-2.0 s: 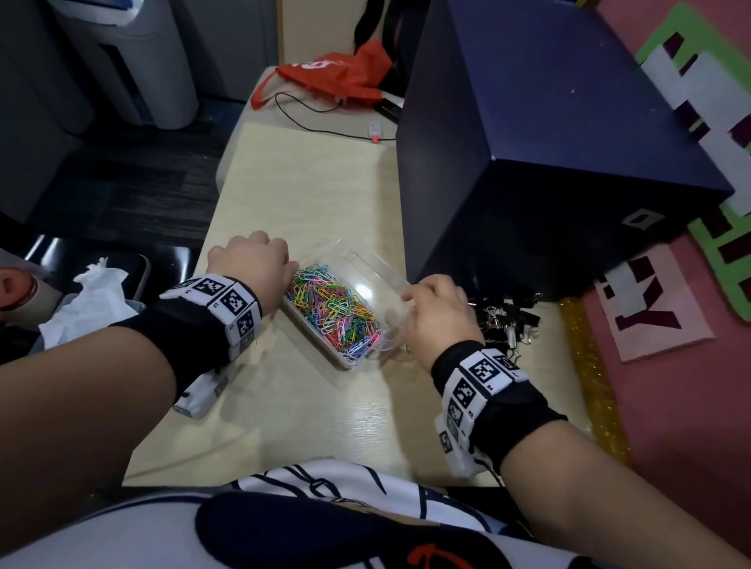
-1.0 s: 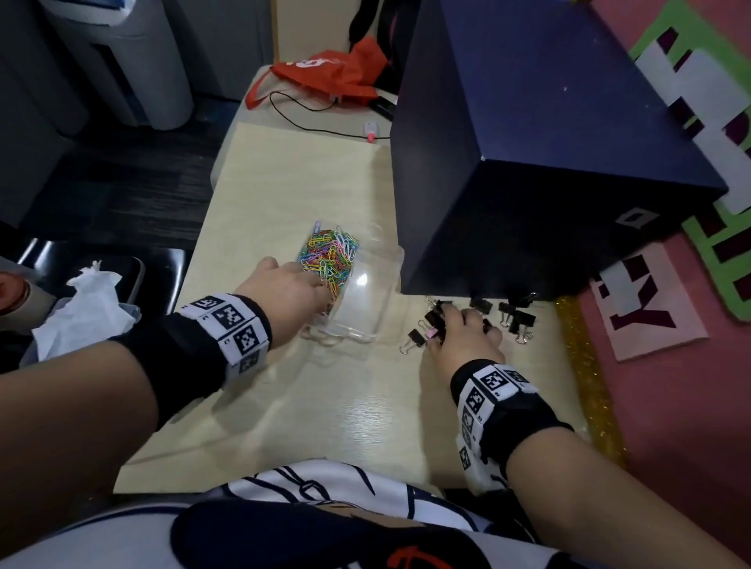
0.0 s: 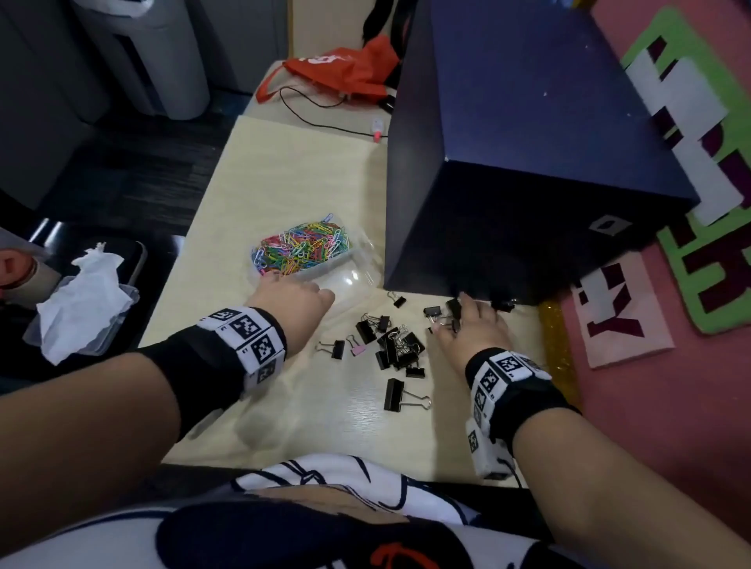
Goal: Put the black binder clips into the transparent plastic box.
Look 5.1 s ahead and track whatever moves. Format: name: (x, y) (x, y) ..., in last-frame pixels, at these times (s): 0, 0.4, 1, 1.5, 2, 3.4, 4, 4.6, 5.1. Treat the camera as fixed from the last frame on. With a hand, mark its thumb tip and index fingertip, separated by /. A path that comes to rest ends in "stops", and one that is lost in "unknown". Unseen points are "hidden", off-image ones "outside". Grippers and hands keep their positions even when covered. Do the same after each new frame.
bunch of black binder clips: (397, 346) (388, 345) (383, 338) hidden hidden hidden (377, 341) (361, 335) (361, 335)
small black binder clip: hidden hidden hidden hidden hidden hidden hidden (405, 310) (345, 276)
left hand: (300, 311)/(323, 304) (338, 342)/(350, 325) (325, 350)/(346, 330) (252, 274)/(258, 257) (258, 284)/(264, 261) (254, 277)/(257, 263) (320, 372)/(335, 339) (341, 319)/(345, 299) (308, 321)/(311, 311)
right hand: (435, 320)/(464, 292) (379, 352)/(400, 306) (394, 346)/(403, 318) (296, 300)/(293, 285) (254, 321)/(285, 294) (305, 305)/(314, 279) (382, 366)/(396, 316) (412, 331)/(411, 316) (335, 283)/(337, 267)

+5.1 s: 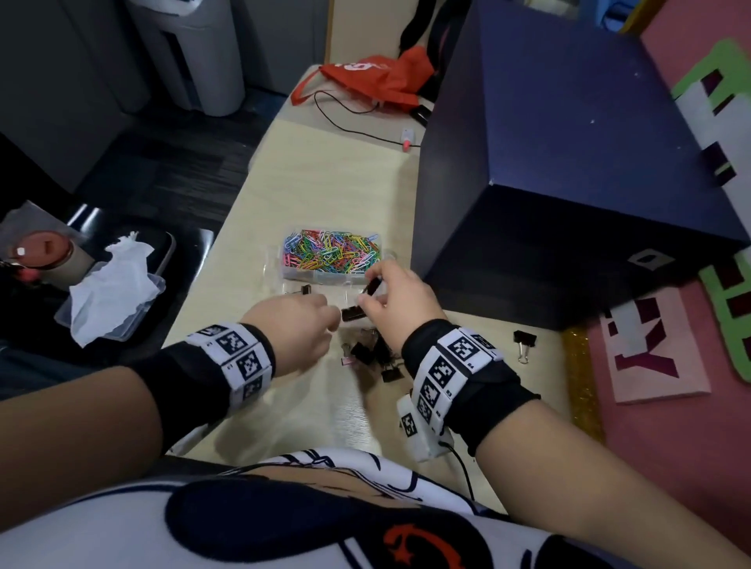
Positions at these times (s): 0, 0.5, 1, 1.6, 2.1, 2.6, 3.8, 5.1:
bunch of black binder clips: (371, 350) (388, 336) (391, 343) (394, 339) (396, 344) (359, 300) (334, 298) (334, 298)
small black binder clip: (372, 286) (357, 304) (357, 304) (357, 304) (357, 304) hidden hidden hidden
small black binder clip: (352, 313) (336, 309) (336, 309) (336, 309) (336, 309) (336, 309) hidden hidden
left hand: (332, 329)/(336, 318) (334, 353)/(352, 345) (344, 343)/(360, 325) (341, 355)/(362, 339) (331, 368)/(358, 356) (303, 303)/(323, 297) (355, 359)/(369, 345) (394, 425)/(415, 412)
right hand: (363, 293)/(366, 278) (384, 358)/(400, 326) (413, 313)/(406, 310) (394, 360)/(406, 317) (424, 347)/(417, 335) (377, 301)/(372, 272) (410, 353)/(405, 335) (447, 377)/(444, 357)

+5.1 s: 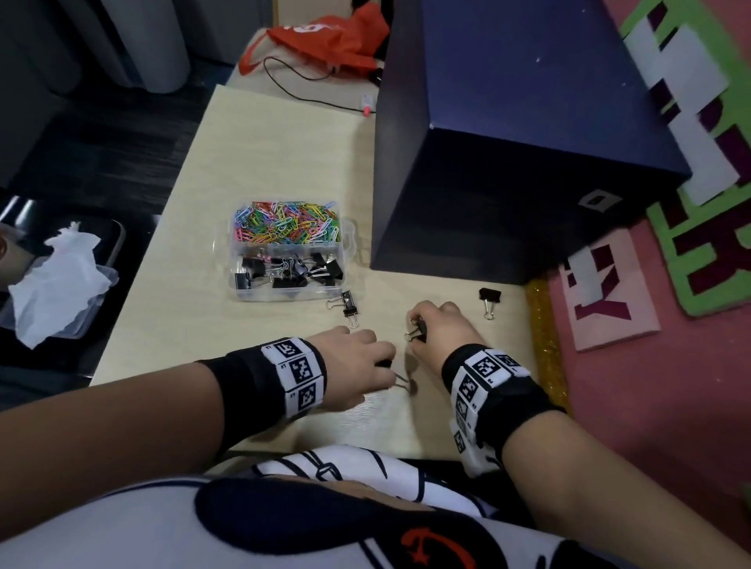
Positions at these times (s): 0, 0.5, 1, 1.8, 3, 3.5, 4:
large black binder clip: (385, 368) (317, 320) hidden hidden hidden hidden hidden
black binder clip: (489, 294) (489, 294) (489, 294) (390, 319) hidden hidden hidden
small black binder clip: (349, 304) (349, 304) (349, 304) (350, 321) hidden hidden hidden
small black binder clip: (419, 328) (380, 335) (382, 337) (382, 337) (370, 340) (382, 349) (379, 348)
left hand: (365, 391)/(386, 377) (326, 334)/(323, 315) (322, 322)/(329, 305) (317, 333)/(331, 319) (324, 343)/(349, 320) (307, 341)/(322, 334) (275, 275)/(279, 265)
right hand: (416, 340)/(412, 321) (385, 312)/(386, 305) (412, 294)/(436, 276) (390, 336)/(380, 327) (364, 353)/(369, 324) (397, 340)/(392, 326) (363, 301)/(360, 302)

